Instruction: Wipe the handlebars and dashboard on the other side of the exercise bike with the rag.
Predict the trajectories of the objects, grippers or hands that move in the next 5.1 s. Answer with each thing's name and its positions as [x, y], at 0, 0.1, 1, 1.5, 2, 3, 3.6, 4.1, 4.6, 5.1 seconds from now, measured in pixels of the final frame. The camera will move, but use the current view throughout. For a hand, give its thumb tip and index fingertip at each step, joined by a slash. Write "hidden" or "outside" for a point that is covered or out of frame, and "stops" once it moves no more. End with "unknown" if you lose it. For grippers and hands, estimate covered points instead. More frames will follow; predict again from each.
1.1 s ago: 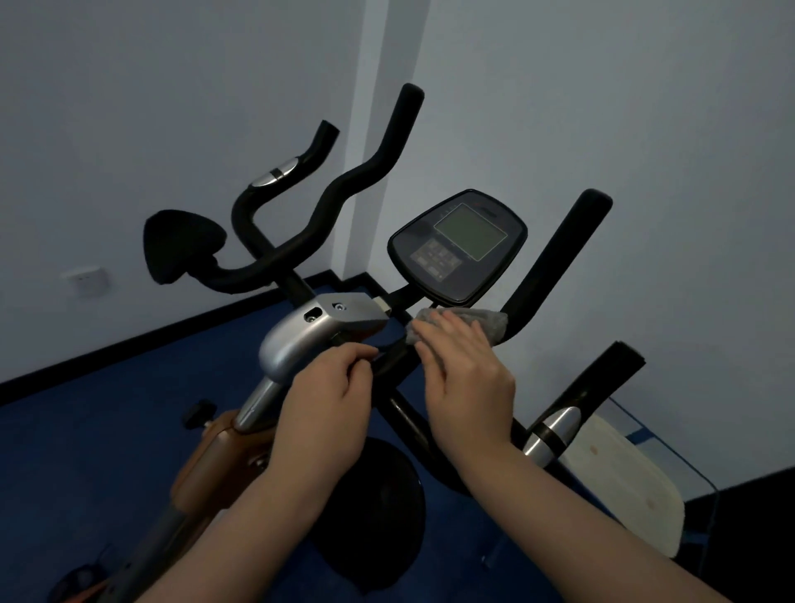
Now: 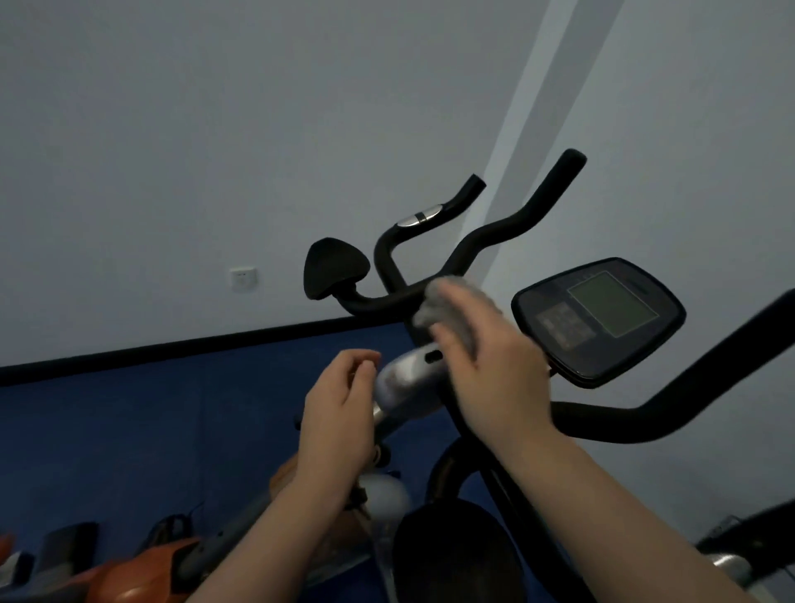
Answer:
gray rag: [450, 308] [399, 316] [495, 340] [553, 339] [591, 299] [633, 288] [581, 360] [563, 289] [647, 288] [617, 346]
left hand: [365, 362]/[388, 360] [360, 349]/[381, 351] [456, 332]/[462, 324] [489, 319]/[496, 308] [489, 331]/[496, 339] [487, 333]/[495, 339] [486, 331]/[494, 336] [490, 329]/[493, 338] [483, 329]/[490, 336] [479, 332]/[486, 336]
right hand: [437, 324]/[439, 279] [389, 366]/[371, 332] [469, 349]/[475, 327] [548, 314]/[557, 292] [556, 330]/[558, 295] [596, 300]/[621, 266] [571, 354]/[574, 342] [538, 310]/[542, 275] [615, 299]/[648, 265] [591, 371]/[593, 360]

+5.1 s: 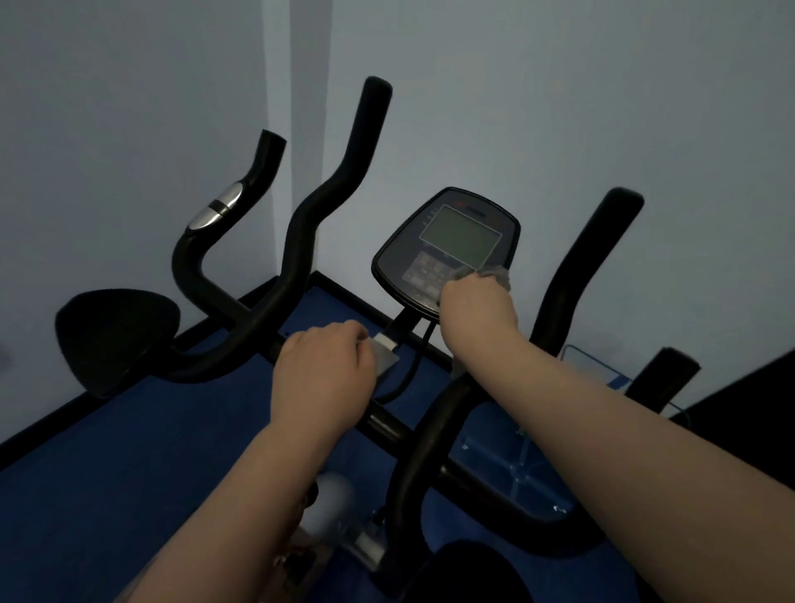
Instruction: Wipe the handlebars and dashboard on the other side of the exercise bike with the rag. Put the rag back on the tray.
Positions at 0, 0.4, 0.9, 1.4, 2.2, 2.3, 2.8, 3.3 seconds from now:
gray rag: [482, 279] [431, 325] outside outside [749, 543] [738, 519] [692, 431] [647, 412]
left hand: [360, 332]/[366, 328] [363, 359]/[368, 336] [752, 521]/[748, 470] outside [697, 489]/[682, 483] [688, 473]/[671, 469] [657, 425]/[646, 427] [636, 421]/[627, 421]
right hand: [470, 313]/[466, 300] [443, 282]/[439, 288] outside outside [762, 517]/[747, 511] [751, 495]/[737, 494] [700, 415]/[693, 419] [654, 422]/[646, 423]

